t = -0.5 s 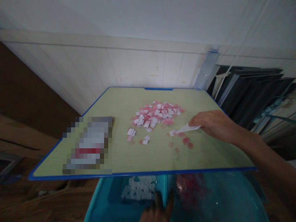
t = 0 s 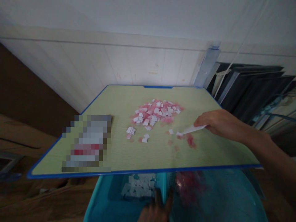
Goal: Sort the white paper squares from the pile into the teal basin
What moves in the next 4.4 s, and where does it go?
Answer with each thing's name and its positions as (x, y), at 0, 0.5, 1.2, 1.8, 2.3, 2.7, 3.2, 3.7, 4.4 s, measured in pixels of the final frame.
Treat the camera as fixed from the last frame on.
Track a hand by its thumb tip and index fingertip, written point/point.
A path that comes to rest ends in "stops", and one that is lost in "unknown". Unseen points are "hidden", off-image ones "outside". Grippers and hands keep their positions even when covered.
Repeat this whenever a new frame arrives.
white plastic scraper: (194, 129) (186, 127) (185, 127) (185, 127) (182, 122) (184, 130) (182, 146) (206, 124) (203, 141)
white paper square: (171, 132) (171, 132) (171, 132) (171, 130) (170, 125) stops
bunch of pink translucent squares: (190, 141) (190, 141) (190, 141) (190, 141) (190, 141) (190, 141) (190, 141) (190, 141) (204, 161)
right hand: (200, 124)/(195, 129) (197, 122)/(189, 126) unknown

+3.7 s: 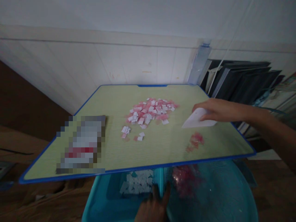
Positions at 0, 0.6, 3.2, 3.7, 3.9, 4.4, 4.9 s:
white plastic scraper: (199, 120) (197, 137) (188, 138) (179, 148) (176, 149) (180, 153) (174, 159)
white paper square: (165, 121) (165, 121) (165, 121) (153, 154) (149, 156) (147, 159) (145, 160)
bunch of pink translucent squares: (195, 141) (196, 154) hidden hidden hidden hidden hidden
left hand: (156, 204)/(167, 186) (154, 205)/(167, 186) (158, 201)/(170, 184) (164, 202)/(171, 184) stops
right hand: (199, 119)/(195, 120) (192, 136)/(181, 130) (185, 135)/(181, 132) (173, 143)/(169, 137) (170, 143)/(165, 136) (172, 149)/(168, 143) (167, 155)/(163, 147)

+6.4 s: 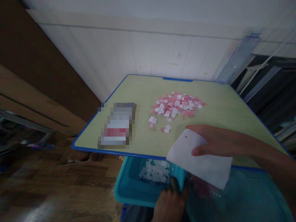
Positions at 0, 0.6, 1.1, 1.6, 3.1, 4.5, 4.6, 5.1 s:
white plastic scraper: (201, 158) (179, 126) (176, 135) (194, 134) hidden (191, 140) (191, 140) (166, 128)
white paper square: (167, 129) (168, 130) (168, 141) (184, 140) hidden hidden hidden hidden
right hand: (193, 151)/(191, 143) (193, 126)/(181, 126) (192, 132)/(181, 135) (208, 135)/(194, 133) unknown

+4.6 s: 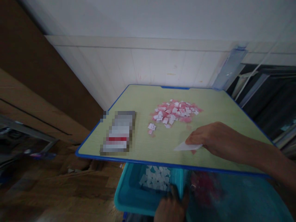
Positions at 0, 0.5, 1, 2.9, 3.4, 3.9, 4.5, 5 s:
white plastic scraper: (188, 146) (164, 134) (169, 135) hidden (169, 130) (178, 135) (190, 141) (197, 135)
right hand: (196, 143)/(191, 151) (173, 130)/(170, 137) (177, 131)/(176, 137) unknown

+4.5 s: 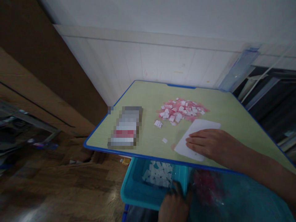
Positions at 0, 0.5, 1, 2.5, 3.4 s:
white plastic scraper: (196, 139) (203, 135) (197, 139) (214, 114) (214, 124)
left hand: (184, 198)/(190, 185) (183, 197)/(189, 184) (181, 197)/(189, 184) (176, 197)/(187, 184) (175, 196)/(187, 184)
right hand: (196, 143)/(188, 147) (211, 132)/(199, 138) (206, 134)/(196, 141) (221, 115)/(214, 116) (223, 123)/(215, 126)

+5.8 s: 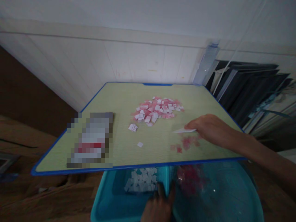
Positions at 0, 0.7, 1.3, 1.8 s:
white plastic scraper: (185, 131) (201, 136) (212, 117) (213, 142)
bunch of pink translucent squares: (186, 144) (186, 144) (186, 144) (207, 157)
right hand: (196, 127)/(189, 133) (202, 140)/(194, 148) (209, 114)/(202, 112) (208, 139)/(198, 136)

